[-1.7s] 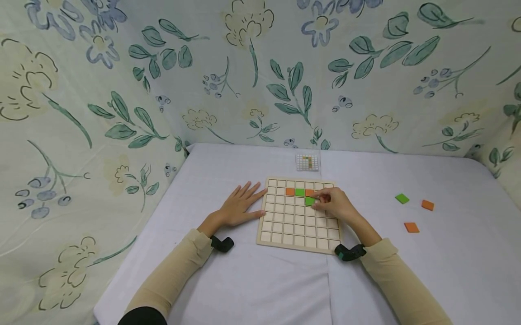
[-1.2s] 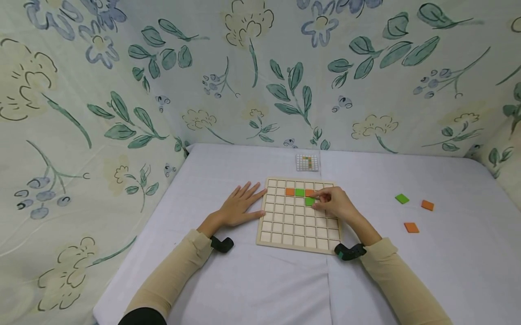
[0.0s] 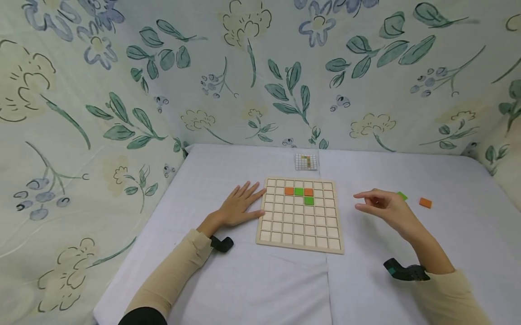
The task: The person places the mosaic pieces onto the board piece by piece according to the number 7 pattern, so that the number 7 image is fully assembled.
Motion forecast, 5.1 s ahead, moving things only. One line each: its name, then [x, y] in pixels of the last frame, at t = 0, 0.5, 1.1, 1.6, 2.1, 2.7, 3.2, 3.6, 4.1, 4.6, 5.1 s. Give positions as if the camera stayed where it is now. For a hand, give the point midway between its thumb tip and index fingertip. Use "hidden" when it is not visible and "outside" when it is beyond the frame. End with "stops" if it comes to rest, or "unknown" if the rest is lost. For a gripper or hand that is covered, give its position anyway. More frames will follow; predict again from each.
orange square tile: [409, 225] [409, 225] [409, 225] [409, 225] [409, 225] [409, 220] [392, 210] [372, 205] [342, 201] [324, 202] [312, 207]
right hand: [361, 203] [396, 213] [418, 223] [417, 226] [417, 228] [417, 223] [401, 214] [379, 207] [348, 203] [329, 205] [318, 210]

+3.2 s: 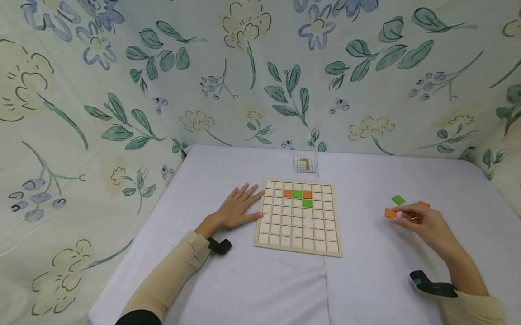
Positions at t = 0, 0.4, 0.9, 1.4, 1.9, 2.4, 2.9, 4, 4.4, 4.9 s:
orange square tile: [391, 213] [370, 207] [341, 204] [322, 204] [311, 210] [309, 211] stops
right hand: [399, 216] [378, 210] [347, 206] [328, 207] [316, 212] [314, 213] [314, 214] [381, 192] [405, 196] [408, 200]

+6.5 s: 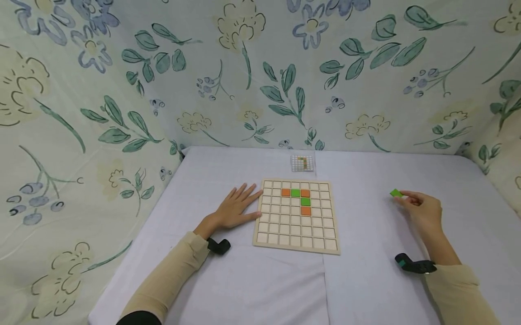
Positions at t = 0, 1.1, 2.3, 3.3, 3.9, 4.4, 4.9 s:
green square tile: [396, 193] [365, 199] [318, 211] [307, 218] stops
right hand: [405, 197] [372, 202] [324, 213] [312, 220] [312, 221] [316, 219] [336, 207]

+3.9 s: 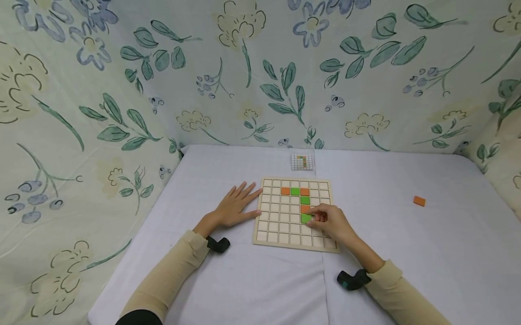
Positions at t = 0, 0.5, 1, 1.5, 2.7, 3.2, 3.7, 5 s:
orange square tile: [419, 200] [419, 200] [419, 200] [419, 200] [419, 200] [419, 200] [420, 200] [396, 195]
right hand: [312, 220] [315, 217] [336, 206] [371, 199] [422, 196] [423, 200] [426, 201] [405, 198]

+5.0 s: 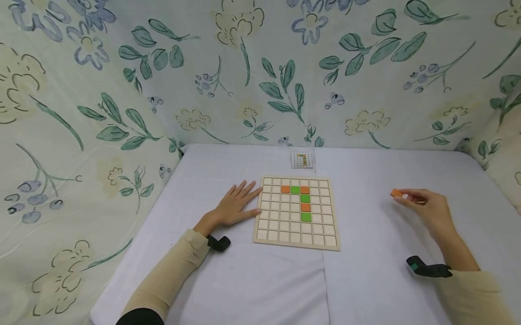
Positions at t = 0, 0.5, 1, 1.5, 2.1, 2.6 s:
orange square tile: [396, 193] [367, 198] [339, 208] [320, 217] [309, 223] hidden
right hand: [405, 196] [374, 201] [345, 210] [324, 219] [313, 227] unknown

